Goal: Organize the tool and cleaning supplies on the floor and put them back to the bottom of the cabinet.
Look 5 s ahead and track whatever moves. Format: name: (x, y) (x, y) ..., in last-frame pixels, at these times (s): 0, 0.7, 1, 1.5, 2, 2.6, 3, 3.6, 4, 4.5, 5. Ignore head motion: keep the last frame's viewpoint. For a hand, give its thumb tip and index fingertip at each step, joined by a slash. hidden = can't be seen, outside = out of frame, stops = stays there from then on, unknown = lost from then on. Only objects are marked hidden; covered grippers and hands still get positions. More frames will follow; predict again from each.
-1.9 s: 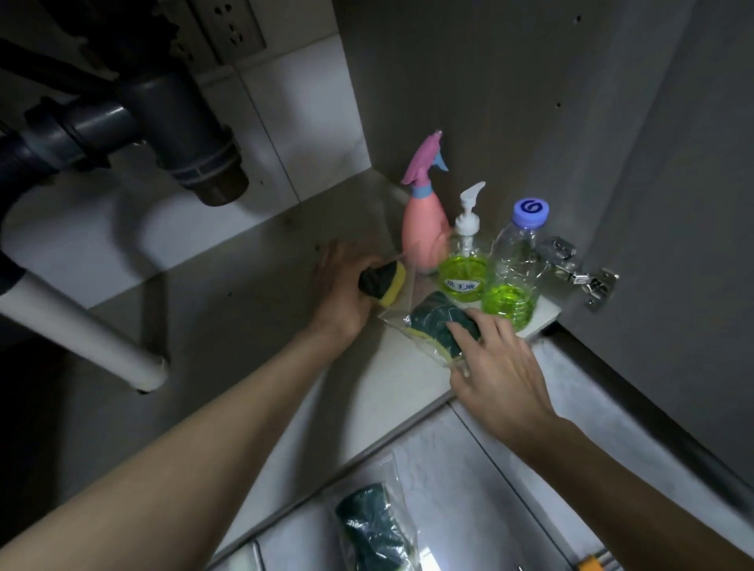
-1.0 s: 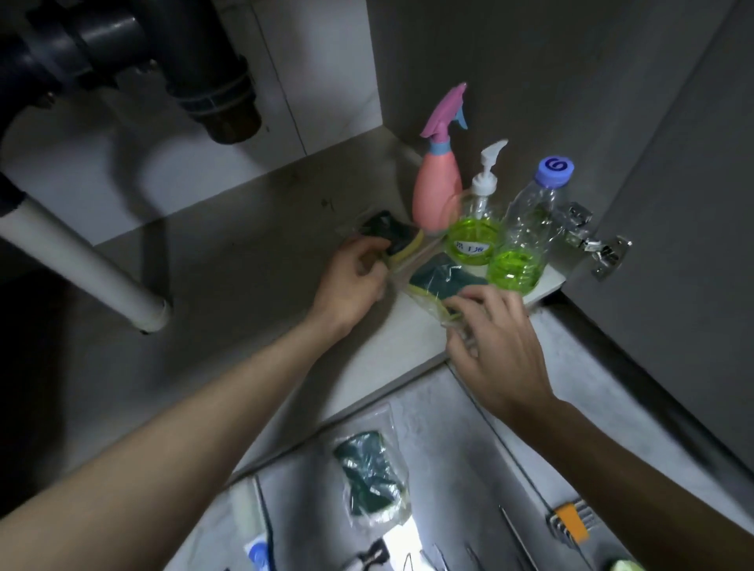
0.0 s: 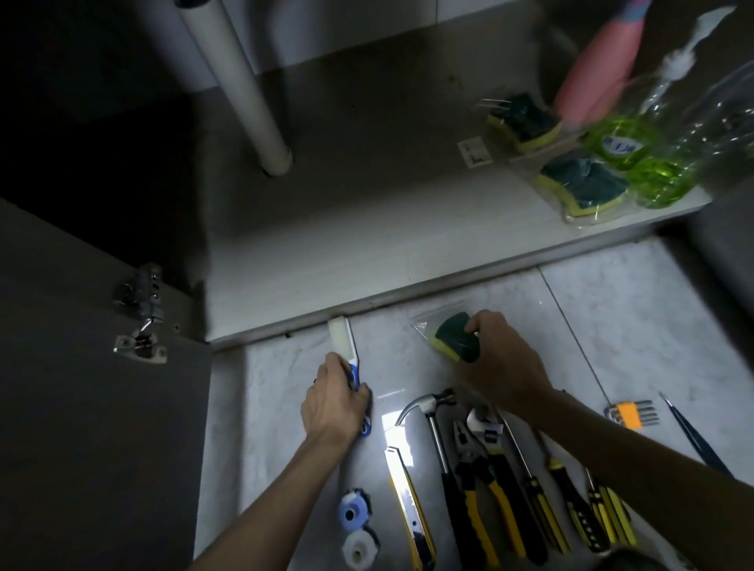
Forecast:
bagged green and yellow sponge: (456, 337) (543, 174) (547, 152) (562, 155) stops
blue and white scrub brush: (351, 367) (395, 358) (417, 323) (501, 185) (501, 174) stops
claw hammer: (445, 471) (445, 471) (445, 471) (445, 471) (445, 471) (445, 471) (450, 475) (420, 431) (404, 409) (306, 285) (233, 252)
yellow-handled pliers: (474, 476) (474, 476) (474, 476) (474, 476) (474, 476) (474, 476) (475, 472) (499, 423) (496, 351) (490, 346) (406, 358)
left hand: (364, 383)/(345, 376) (403, 375)/(395, 372) (429, 339)/(420, 336) (523, 185)/(514, 187) (521, 198)/(522, 191) (425, 444)/(424, 463) (454, 453)/(431, 462) (422, 391)/(427, 413) (407, 370)/(410, 394) (309, 250)/(313, 275) (225, 219)/(225, 235)
right hand: (461, 366)/(469, 335) (539, 192)/(562, 162) (550, 155)/(582, 127) (626, 279)/(613, 255) (549, 356)/(538, 348) (475, 434)/(481, 437) (482, 479)/(492, 463) (508, 427)/(522, 428) (510, 347)/(525, 356) (479, 370)/(504, 349) (412, 412)/(410, 358)

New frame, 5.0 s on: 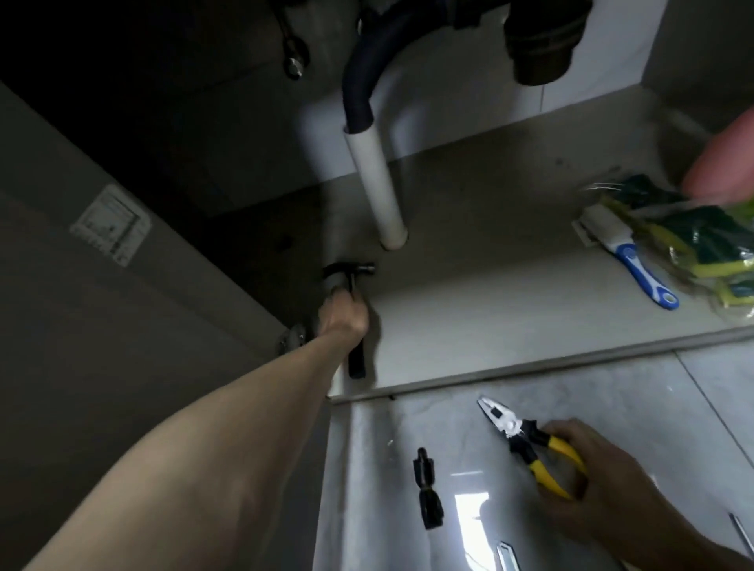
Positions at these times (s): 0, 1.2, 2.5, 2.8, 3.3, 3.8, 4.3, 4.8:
yellow-handled pliers: (530, 443) (435, 314) (376, 310) stops
yellow and black utility knife: (508, 558) (508, 558) (508, 558) (508, 558) outside (509, 450) (431, 317) (419, 319)
black-handled adjustable wrench: outside outside outside outside outside outside (611, 570) (512, 349)
left hand: (352, 288)/(348, 301) (349, 299)/(341, 296) (402, 520)/(414, 529) outside outside (522, 462)/(503, 433) (443, 310)/(421, 293) (420, 289)/(399, 283)
right hand: (541, 507)/(536, 443) (425, 356)/(448, 313) (382, 351)/(396, 327) (553, 478)/(564, 494) outside outside outside (502, 351)/(522, 358)

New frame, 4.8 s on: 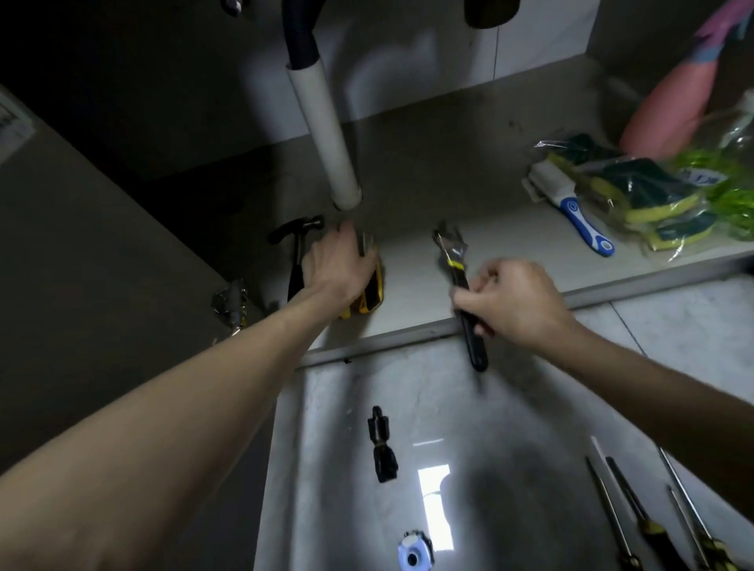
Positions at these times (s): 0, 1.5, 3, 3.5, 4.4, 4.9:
yellow and black utility knife: (372, 276) (358, 264) (354, 274) (354, 274) (354, 274) hidden
black-handled adjustable wrench: (462, 294) (399, 265) (382, 264) stops
yellow and black striped screwdriver: (622, 542) (622, 542) (622, 542) (622, 542) (480, 321) (398, 281)
screwdriver with black yellow-dotted grip: (650, 530) (650, 530) (650, 530) (674, 554) (596, 405) (471, 269)
left hand: (372, 242)/(351, 238) (365, 270)/(348, 272) (372, 406)/(373, 412) (634, 560)/(604, 560) (485, 322)/(465, 328) (405, 267)/(385, 275)
right hand: (452, 296)/(472, 303) (403, 296)/(411, 285) (450, 331)/(447, 330) (673, 549)/(693, 556) (589, 403)/(617, 419) (466, 263)/(486, 274)

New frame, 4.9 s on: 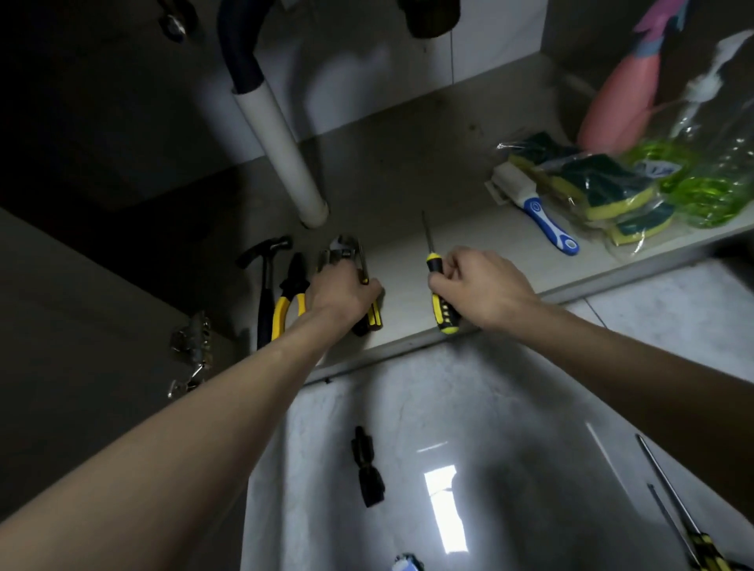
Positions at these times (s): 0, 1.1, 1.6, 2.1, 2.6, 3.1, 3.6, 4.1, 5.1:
screwdriver with black yellow-dotted grip: (438, 280) (377, 274) (382, 279) (394, 286) stops
long yellow and black striped screwdriver: (700, 538) (700, 538) (700, 538) (700, 538) outside (684, 525) (560, 513) (551, 451) (412, 278)
small yellow and black screwdriver: (675, 527) (675, 527) (675, 527) (675, 527) (675, 527) (675, 527) (632, 509) (592, 461) (456, 274)
left hand: (375, 282)/(355, 292) (331, 286)/(314, 279) (351, 281)/(338, 279) (591, 443)/(585, 447) (674, 518)/(652, 521) (574, 479)/(572, 495) (542, 496)/(519, 515) (542, 463)/(525, 470) (418, 275)/(402, 267)
right hand: (432, 275)/(453, 284) (372, 292)/(388, 285) (384, 294)/(403, 288) (731, 475)/(743, 501) outside (641, 531)/(666, 534) (594, 503)/(621, 519) (582, 480)/(602, 489) (452, 284)/(467, 287)

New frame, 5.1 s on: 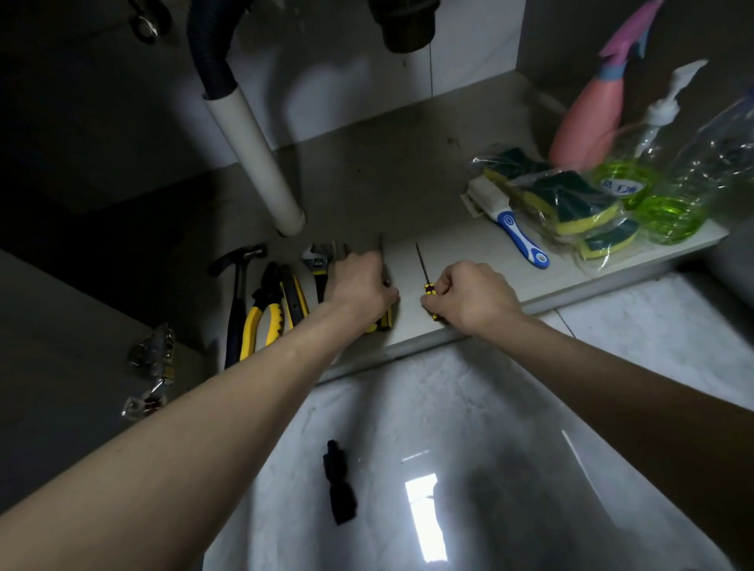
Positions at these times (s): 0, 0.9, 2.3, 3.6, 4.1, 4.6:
small yellow and black screwdriver: (429, 286) (414, 285) (403, 282) stops
blue round plastic fitting: hidden hidden hidden (433, 520) (494, 279) (463, 238)
white round plastic fitting: outside outside outside (533, 467) (566, 316) (535, 305)
left hand: (393, 286)/(377, 277) (391, 283)/(365, 292) (417, 566)/(394, 554) (454, 538)/(454, 507) (511, 292)/(504, 279) (464, 241)/(471, 231)
right hand: (425, 296)/(440, 299) (409, 292)/(423, 276) (494, 534)/(503, 541) (518, 484)/(542, 468) (548, 324)/(568, 310) (527, 318)/(528, 293)

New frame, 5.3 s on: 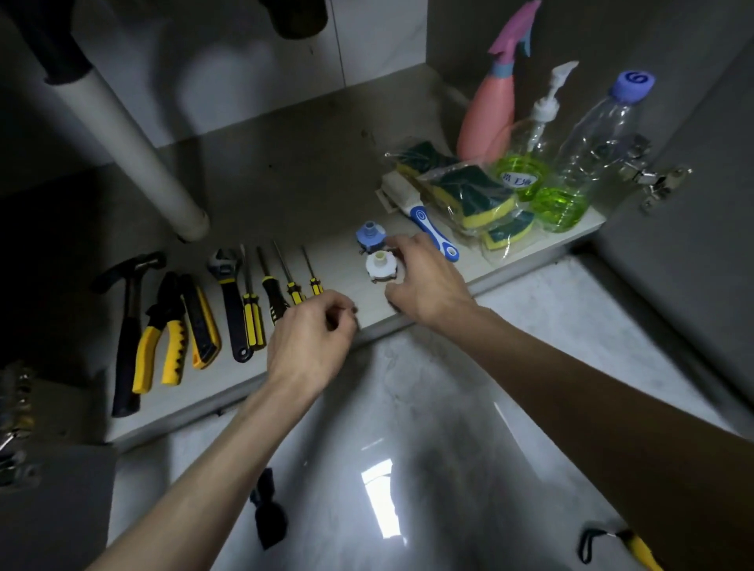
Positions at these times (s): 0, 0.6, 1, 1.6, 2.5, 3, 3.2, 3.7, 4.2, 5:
tape roll with yellow-green label: (635, 492) (635, 492) (638, 496) (591, 488) (340, 264) (332, 265) (330, 258) stops
yellow tape measure: (668, 557) (668, 557) (671, 554) (665, 533) (383, 296) (348, 295) (345, 293) (348, 287) stops
hex key set in orange holder: (583, 437) (583, 437) (583, 437) (583, 437) (583, 437) (583, 437) (583, 437) (583, 437) (583, 437) (569, 428)
thin black precision screwdriver: (649, 451) (649, 451) (649, 451) (649, 451) (649, 451) (649, 451) (649, 451) (649, 451) (646, 448) (607, 383)
left hand: (346, 308)/(356, 307) (596, 515)/(596, 485) (612, 503)/(661, 476) (613, 516)/(595, 466) (343, 277)/(340, 253) (303, 272)/(310, 259) (301, 276)/(310, 265) (350, 318)/(358, 317) (507, 462)/(506, 453) (574, 438)/(563, 429)
right hand: (393, 285)/(387, 244) (679, 502)/(689, 505) (646, 555)/(679, 513) (631, 548)/(674, 520) (371, 317)/(381, 268) (352, 307)/(345, 280) (348, 303)/(341, 275) (397, 336)/(391, 327) (656, 469)/(668, 444) (609, 400)/(614, 392)

